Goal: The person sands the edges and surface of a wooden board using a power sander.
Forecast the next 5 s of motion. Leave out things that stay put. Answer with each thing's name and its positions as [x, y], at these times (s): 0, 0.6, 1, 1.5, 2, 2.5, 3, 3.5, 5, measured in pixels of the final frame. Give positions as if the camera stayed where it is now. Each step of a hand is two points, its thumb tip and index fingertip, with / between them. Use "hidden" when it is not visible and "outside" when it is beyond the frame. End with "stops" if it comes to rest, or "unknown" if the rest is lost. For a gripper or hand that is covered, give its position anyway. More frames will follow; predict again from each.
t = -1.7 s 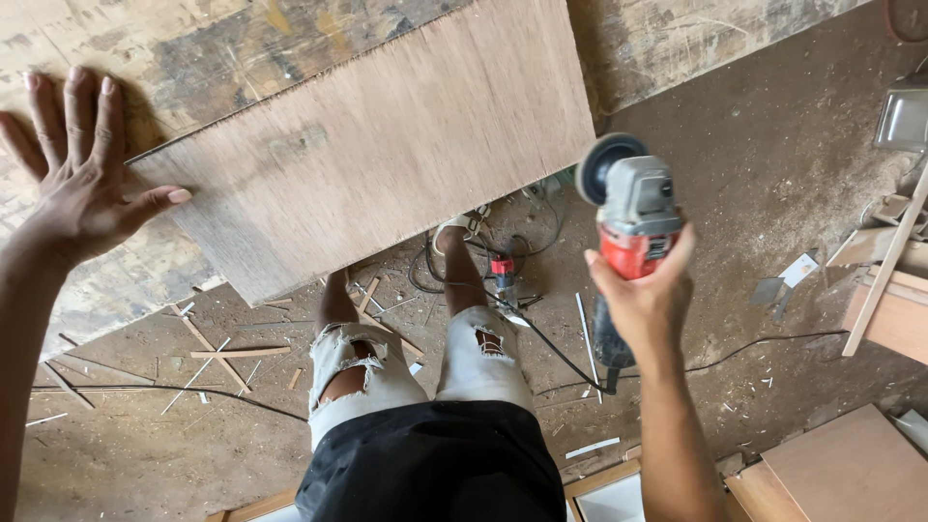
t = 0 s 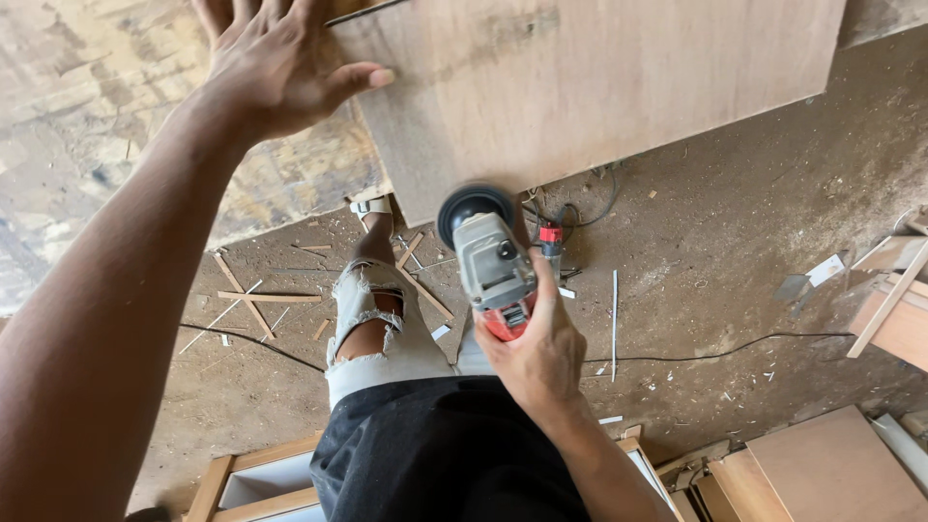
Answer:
red and grey angle grinder with sanding disc: [500, 297] [654, 258] [756, 231] [797, 218] [602, 266] [447, 306] [629, 258] [844, 220] outside
plywood board with one white face: hidden [546, 93] [488, 96] [515, 84] [600, 64] [604, 58] [539, 77] [506, 78] [456, 43]
right hand: [476, 318]/[541, 256] [617, 279]/[702, 223] [708, 253]/[808, 197] [745, 237]/[844, 184] [564, 290]/[641, 226] [431, 330]/[482, 266] [591, 280]/[678, 222] [791, 231]/[887, 187] outside

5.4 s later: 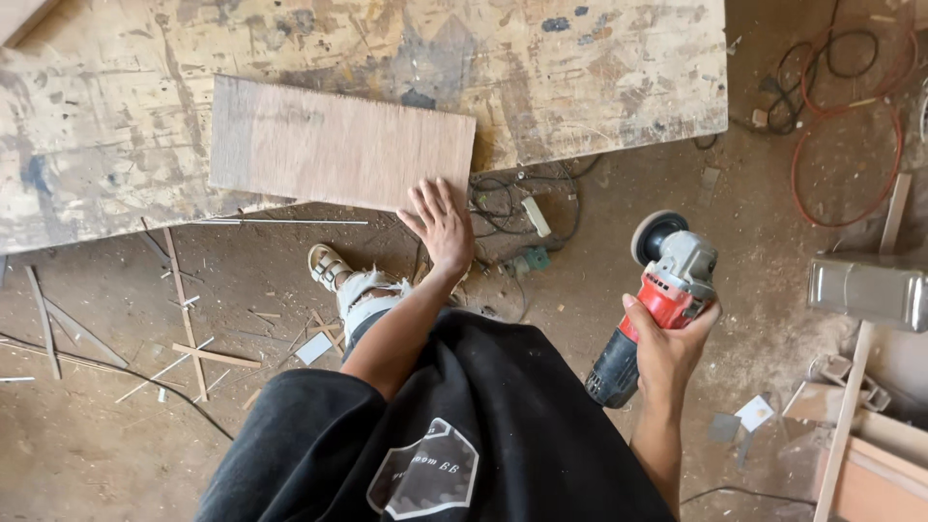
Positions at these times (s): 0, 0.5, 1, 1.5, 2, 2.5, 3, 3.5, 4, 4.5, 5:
red and grey angle grinder with sanding disc: [658, 304] [659, 292] [652, 275] [619, 303] [489, 351] [348, 301] [294, 280] [342, 272] [414, 258] [483, 248] [543, 248]
plywood board with one white face: [342, 148] [352, 154] [310, 160] [377, 115] [416, 158] [411, 148] [404, 148] [400, 149] [398, 150] [388, 153] [387, 153]
left hand: [467, 216]/[438, 182] [402, 186]/[388, 215] [340, 201]/[330, 209] [318, 107]/[307, 137] [367, 115]/[348, 102] [302, 136]/[313, 99] [301, 131]/[310, 93] [286, 132]/[301, 97] [276, 137]/[288, 101] [265, 145]/[275, 106] [262, 141]/[271, 106]
right hand: [622, 296]/[694, 286] [620, 284]/[687, 274] [628, 272]/[642, 276] [595, 298]/[612, 293] [464, 346]/[490, 343] [317, 315]/[380, 285] [286, 298]/[320, 251] [329, 294]/[370, 248] [397, 277]/[441, 235] [460, 265]/[514, 229] [511, 255]/[565, 231]

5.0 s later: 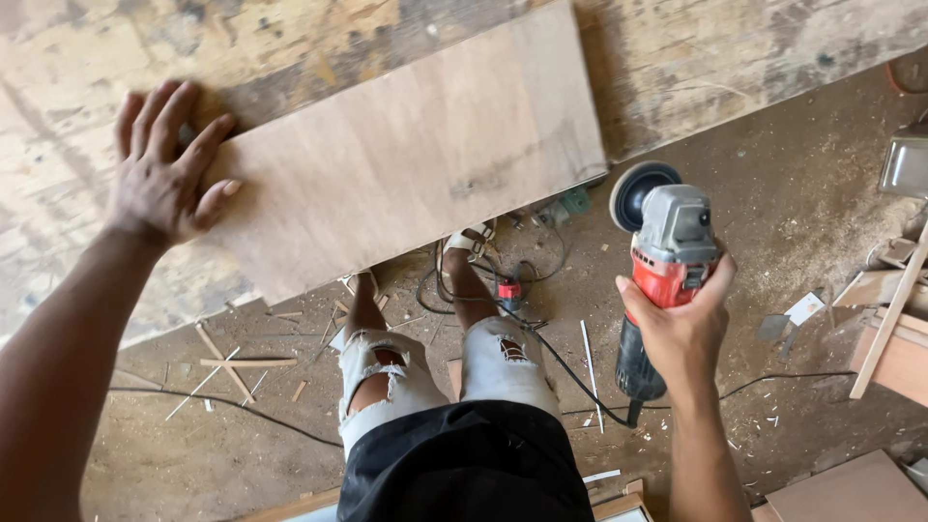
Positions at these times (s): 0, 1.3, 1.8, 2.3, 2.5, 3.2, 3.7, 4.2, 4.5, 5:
red and grey angle grinder with sanding disc: [663, 276] [514, 298] [627, 272] [630, 268] [595, 274] [524, 308] [327, 366] [450, 329] [334, 358] [503, 309]
plywood board with one white face: [413, 157] [420, 159] [395, 168] [397, 165] [399, 163] [430, 151] [424, 149] [422, 158] [423, 155] [416, 172]
left hand: [235, 185]/[228, 118] [238, 182]/[240, 111] [214, 186]/[215, 123] [215, 185]/[218, 122] [220, 183]/[224, 120] [239, 170]/[248, 108] [270, 148]/[265, 96] [261, 152]/[259, 98] [253, 155]/[258, 92] [219, 181]/[229, 118]
right hand: [617, 289]/[693, 247] [490, 325]/[548, 264] [590, 292]/[662, 233] [590, 286]/[662, 236] [558, 301]/[629, 241] [490, 335]/[552, 273] [322, 389]/[350, 331] [411, 350]/[476, 293] [336, 379]/[360, 320] [479, 337]/[536, 276]

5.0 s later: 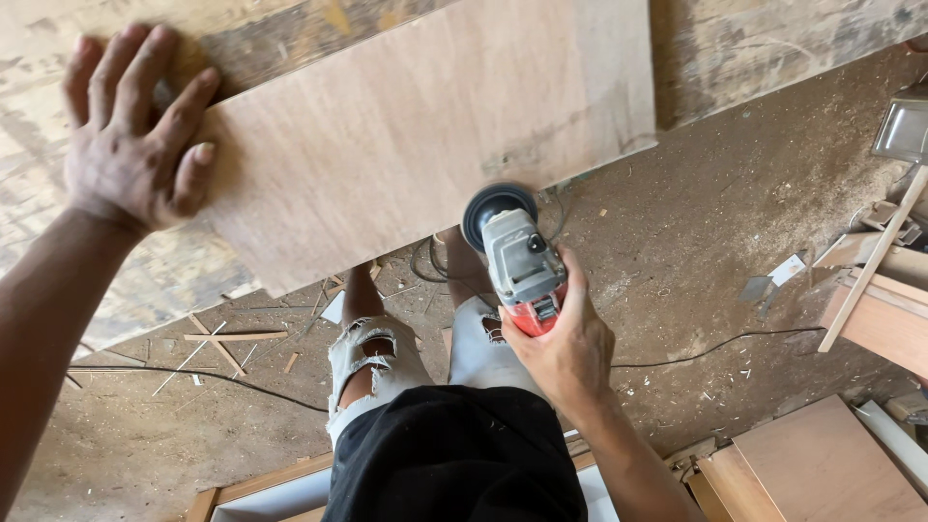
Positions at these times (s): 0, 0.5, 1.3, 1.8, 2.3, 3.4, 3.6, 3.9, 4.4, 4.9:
red and grey angle grinder with sanding disc: [528, 287] [621, 261] [629, 255] [628, 256] [615, 256] [650, 243] [632, 258] [521, 292] [337, 358] [436, 321]
plywood board with one white face: [435, 138] [405, 143] [401, 141] [394, 143] [395, 144] [397, 135] [422, 131] [453, 119] [447, 107] [442, 126]
left hand: [209, 151]/[213, 72] [177, 165]/[185, 84] [172, 165]/[181, 88] [172, 164]/[180, 90] [170, 163]/[178, 91] [179, 159]/[185, 88] [191, 155]/[199, 84] [227, 134]/[235, 59] [264, 102]/[254, 101] [223, 120]/[228, 46]
right hand: [502, 316]/[565, 253] [588, 287]/[661, 220] [593, 286]/[668, 221] [595, 280]/[675, 217] [582, 283]/[659, 225] [607, 269]/[687, 214] [589, 279]/[666, 227] [487, 324]/[551, 255] [335, 379]/[361, 322] [420, 346]/[469, 284]

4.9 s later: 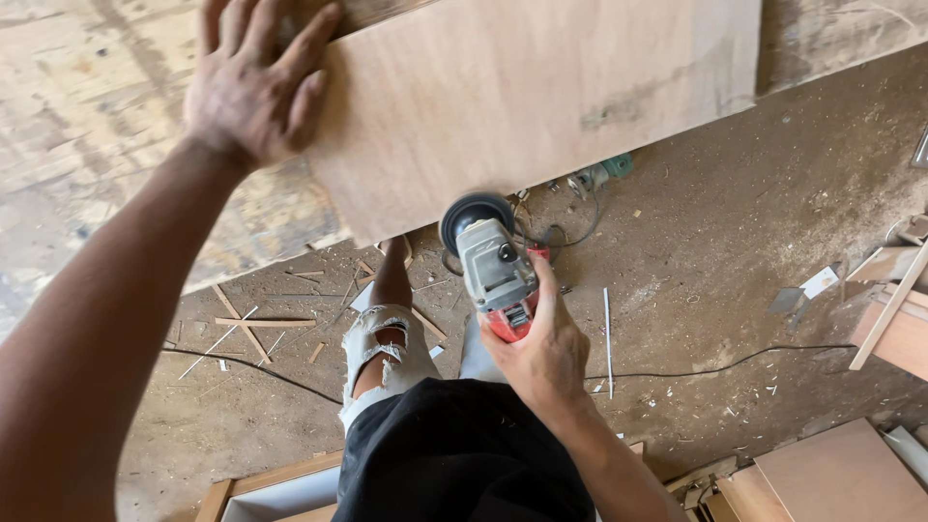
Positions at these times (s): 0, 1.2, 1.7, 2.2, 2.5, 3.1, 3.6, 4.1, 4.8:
red and grey angle grinder with sanding disc: [503, 294] [708, 238] [696, 237] [682, 241] [713, 230] [419, 318] [565, 266] [852, 220] [911, 247]
plywood board with one white face: [529, 94] [484, 114] [482, 109] [491, 109] [516, 95] [551, 72] [529, 88] [496, 94] outside
left hand: [325, 77]/[333, 7] [278, 116]/[279, 42] [274, 115]/[281, 44] [285, 110]/[292, 41] [303, 99]/[312, 35] [347, 74]/[356, 11] [319, 83]/[332, 16] [398, 143]/[374, 71] outside
right hand: [484, 321]/[540, 257] [668, 267]/[746, 207] [664, 262]/[746, 204] [649, 264]/[724, 213] [662, 249]/[756, 198] [407, 345]/[449, 282] [535, 292]/[605, 231] [794, 223]/[905, 186] [890, 241]/outside

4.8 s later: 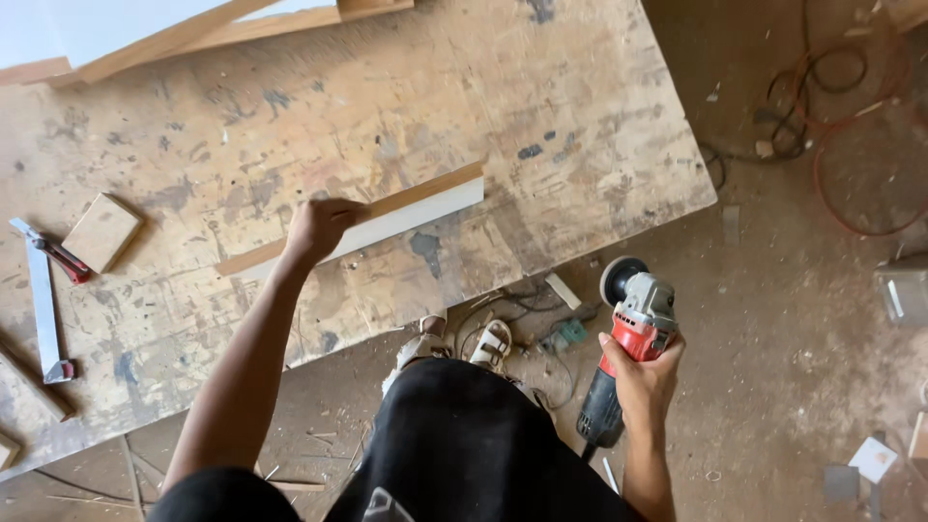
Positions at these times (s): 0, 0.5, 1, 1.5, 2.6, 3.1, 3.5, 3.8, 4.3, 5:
red and grey angle grinder with sanding disc: [629, 341] [600, 321] [589, 321] [580, 327] [584, 214] [536, 212] [540, 208] [541, 208] [540, 201] [558, 197]
left hand: [367, 219]/[370, 208] [405, 189]/[408, 177] [424, 188]/[423, 169] [497, 157]/[502, 153] [447, 185]/[444, 174] [451, 183]/[450, 172] [452, 185]/[452, 174] [455, 182]/[455, 173] [460, 180]/[459, 172] [457, 201]/[453, 170]
right hand: [602, 335]/[664, 327] [568, 309]/[628, 312] [565, 315]/[618, 313] [541, 309]/[595, 316] [558, 207]/[566, 190] [516, 205]/[517, 190] [522, 204]/[520, 193] [526, 199]/[521, 190] [526, 198]/[521, 191] [544, 191]/[536, 183]

